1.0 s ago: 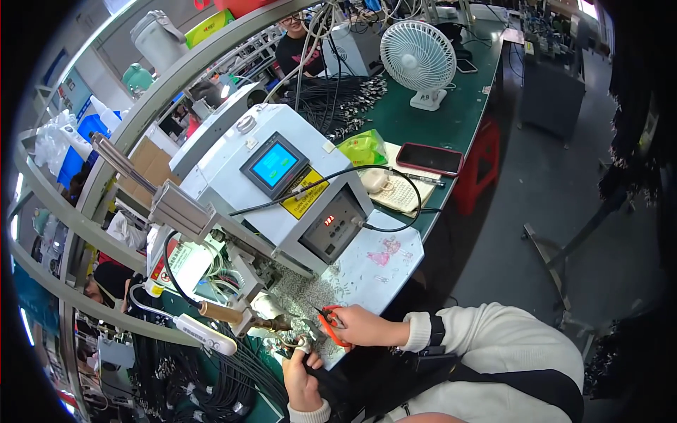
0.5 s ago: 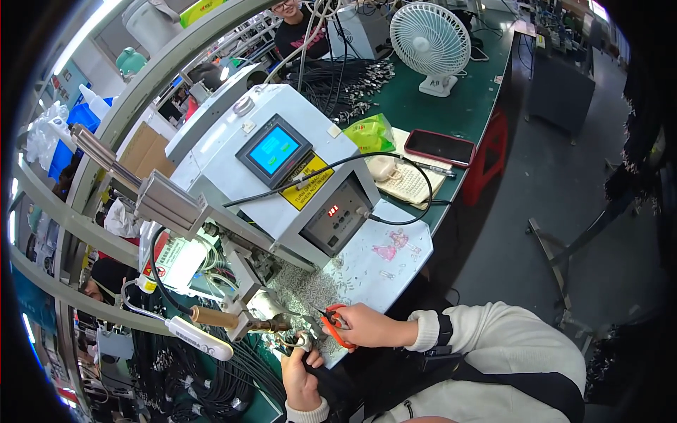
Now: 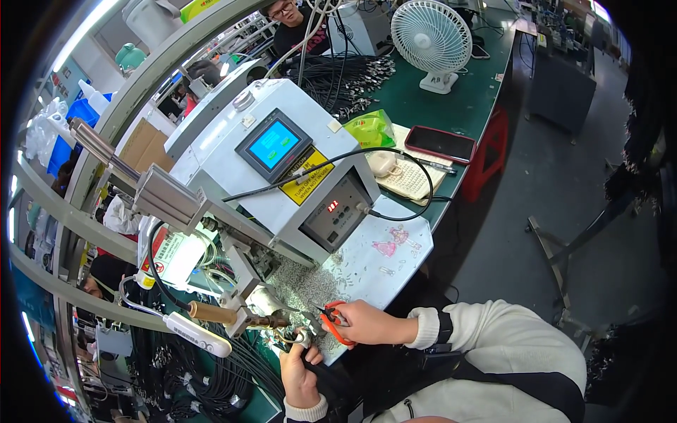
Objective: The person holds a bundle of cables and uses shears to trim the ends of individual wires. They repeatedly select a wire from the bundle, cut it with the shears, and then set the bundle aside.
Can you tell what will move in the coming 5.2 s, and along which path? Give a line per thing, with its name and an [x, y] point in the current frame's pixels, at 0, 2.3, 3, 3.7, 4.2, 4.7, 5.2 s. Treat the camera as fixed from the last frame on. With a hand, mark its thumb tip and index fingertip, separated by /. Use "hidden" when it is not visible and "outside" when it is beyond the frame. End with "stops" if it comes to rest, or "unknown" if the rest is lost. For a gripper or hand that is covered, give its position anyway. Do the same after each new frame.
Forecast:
orange-handled shears: [332, 321] [333, 322] [337, 314] [311, 305] [312, 308] [319, 309] [349, 356]
bundle of black cables with metal connectors: [301, 352] [301, 352] [297, 348] [290, 348] [294, 351] [294, 352] [307, 386]
left hand: [304, 340]/[300, 330] [305, 339]/[300, 329] [299, 329]/[299, 323] [294, 330]/[297, 327] [296, 334]/[296, 328] [303, 337]/[303, 332] [336, 374]/[328, 369]
right hand: [326, 328]/[334, 326] [326, 328]/[333, 323] [325, 319]/[331, 316] [302, 315]/[312, 314] [306, 318]/[311, 316] [308, 321]/[315, 317] [341, 364]/[343, 354]

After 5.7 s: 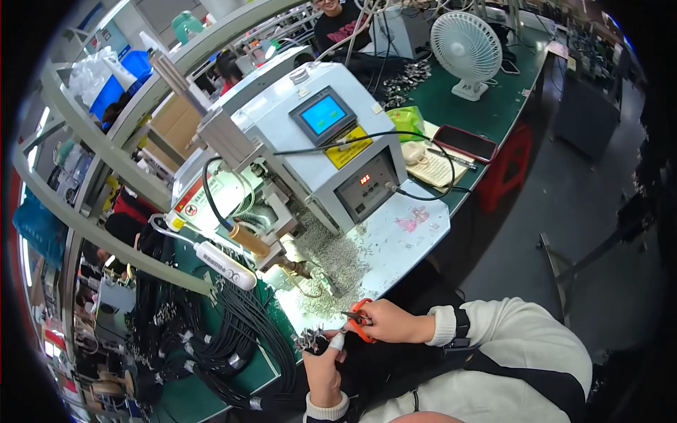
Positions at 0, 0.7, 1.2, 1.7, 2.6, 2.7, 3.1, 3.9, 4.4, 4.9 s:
orange-handled shears: [360, 319] [347, 269] [334, 268] [336, 271] [365, 283] [365, 308] [365, 336] [371, 302] [432, 247] [414, 303]
bundle of black cables with metal connectors: [314, 343] [307, 306] [305, 304] [307, 307] [315, 341] [328, 342] [315, 343] [316, 339] [317, 337] [324, 340]
left hand: [338, 336]/[332, 331] [315, 289]/[316, 287] [313, 286]/[315, 285] [315, 288]/[314, 286] [337, 329]/[333, 322] [347, 331]/[342, 323] [341, 336]/[332, 326] [340, 334]/[332, 326] [339, 336]/[334, 325] [348, 337]/[345, 328]
right hand: [349, 326]/[356, 320] [338, 275]/[345, 277] [331, 275]/[334, 277] [331, 276]/[335, 274] [356, 296]/[360, 285] [351, 306]/[353, 295] [355, 325]/[345, 320] [364, 295]/[356, 294] [417, 258]/[417, 274] [401, 315]/[398, 321]

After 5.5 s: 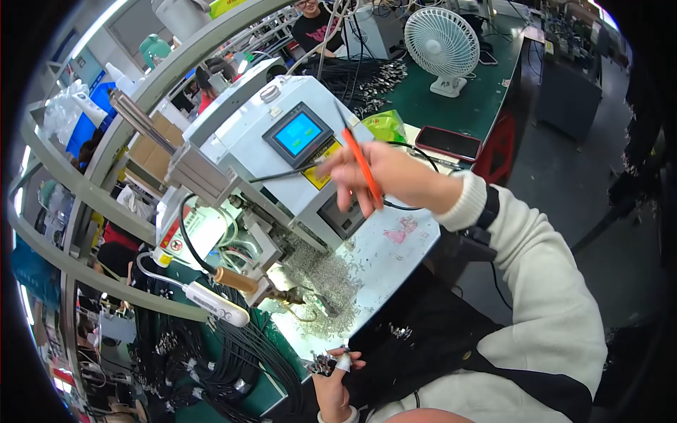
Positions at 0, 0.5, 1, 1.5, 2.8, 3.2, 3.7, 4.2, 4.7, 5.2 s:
orange-handled shears: [359, 159] [397, 322] [369, 337] [370, 337] [364, 330] [375, 332] [365, 348] [340, 292] [324, 293] [325, 294]
bundle of black cables with metal connectors: [323, 365] [340, 354] [335, 358] [338, 362] [322, 356] [315, 368] [312, 366] [306, 334] [303, 330] [302, 329]
left hand: [347, 359]/[343, 352] [360, 353]/[354, 345] [358, 351]/[351, 346] [354, 351]/[349, 349] [345, 345]/[336, 341] [338, 355]/[334, 350] [334, 353]/[330, 349] [309, 315]/[311, 312] stops
right hand: [345, 193]/[328, 192] [387, 337]/[366, 332] [370, 341]/[350, 337] [366, 344]/[352, 338] [351, 336]/[351, 333] [357, 347]/[364, 341] [360, 358]/[374, 347] [333, 301]/[340, 303] [323, 299]/[327, 298] [322, 300]/[328, 299]

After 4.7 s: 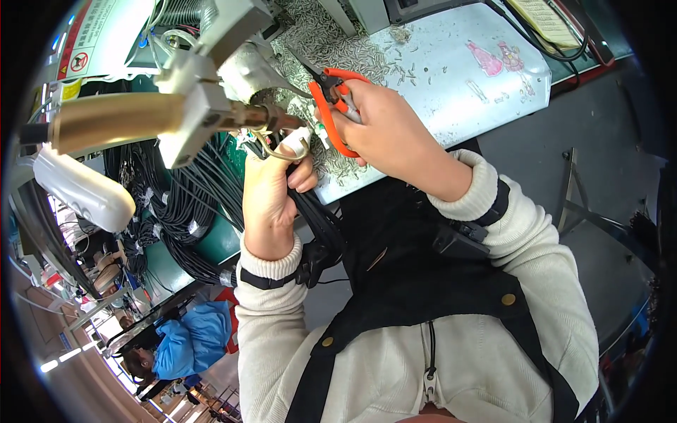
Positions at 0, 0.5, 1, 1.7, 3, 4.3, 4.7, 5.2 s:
orange-handled shears: [331, 102] [333, 104] [365, 160] [381, 249] [389, 206] [335, 104] [337, 106] [361, 131]
bundle of black cables with metal connectors: [280, 161] [280, 160] [287, 216] [275, 230] [292, 232] [283, 165] [282, 165] [265, 193]
left hand: [294, 136]/[296, 132] [295, 139]/[298, 136] [321, 208]/[322, 186] [322, 229]/[320, 207] [337, 218]/[325, 204] [290, 133]/[298, 129] [291, 135]/[296, 134] [293, 173]/[294, 163]
right hand: [327, 113]/[335, 110] [326, 114]/[335, 113] [339, 167]/[351, 152] [357, 212]/[340, 212] [358, 203]/[361, 196] [328, 116]/[334, 110] [330, 121]/[334, 110] [333, 144]/[344, 136]

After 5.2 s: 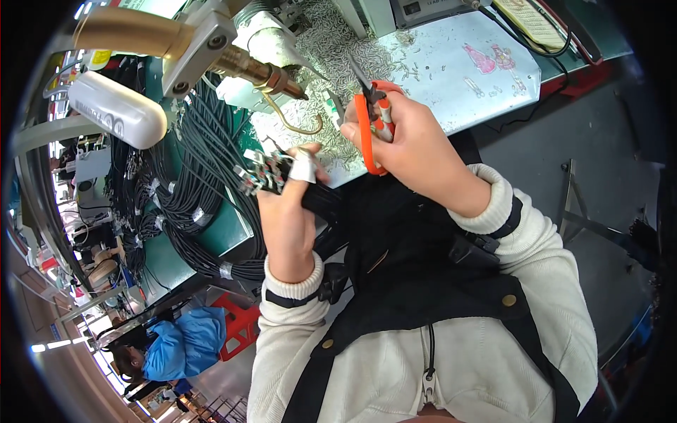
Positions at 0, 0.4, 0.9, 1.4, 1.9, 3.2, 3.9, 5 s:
orange-handled shears: [371, 118] [378, 149] [381, 176] [379, 200] [388, 197] [390, 194] [388, 112] [356, 101]
bundle of black cables with metal connectors: [277, 174] [302, 196] [294, 191] [302, 216] [310, 208] [297, 212] [292, 148] [284, 150]
left hand: [306, 156]/[307, 148] [345, 193]/[348, 176] [337, 194]/[334, 179] [340, 189]/[327, 181] [343, 181]/[331, 165] [336, 190]/[327, 181] [311, 122]/[314, 115] [311, 132]/[312, 129]
right hand: [345, 128]/[355, 123] [352, 152]/[357, 150] [361, 171]/[356, 156] [357, 179]/[354, 169] [361, 170]/[360, 156] [374, 207]/[400, 195] [362, 125]/[370, 130] [343, 111]/[353, 110]

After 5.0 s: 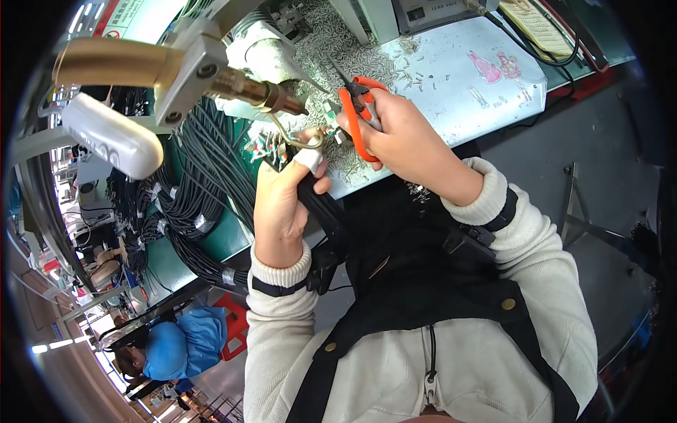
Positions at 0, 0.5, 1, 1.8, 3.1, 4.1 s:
orange-handled shears: [358, 111] [374, 157] [391, 171] [388, 221] [356, 106] [374, 129]
bundle of black cables with metal connectors: [286, 161] [316, 201] [306, 204] [310, 214] [294, 151] [283, 166]
left hand: [312, 143]/[313, 139] [350, 202]/[346, 186] [349, 205]/[345, 183] [354, 205]/[343, 185] [311, 129]/[316, 123] [304, 148]/[309, 138]
right hand: [344, 121]/[354, 120] [346, 171]/[350, 168] [359, 176]/[356, 167] [371, 191]/[368, 185] [351, 121]/[360, 123] [354, 132]/[363, 136]

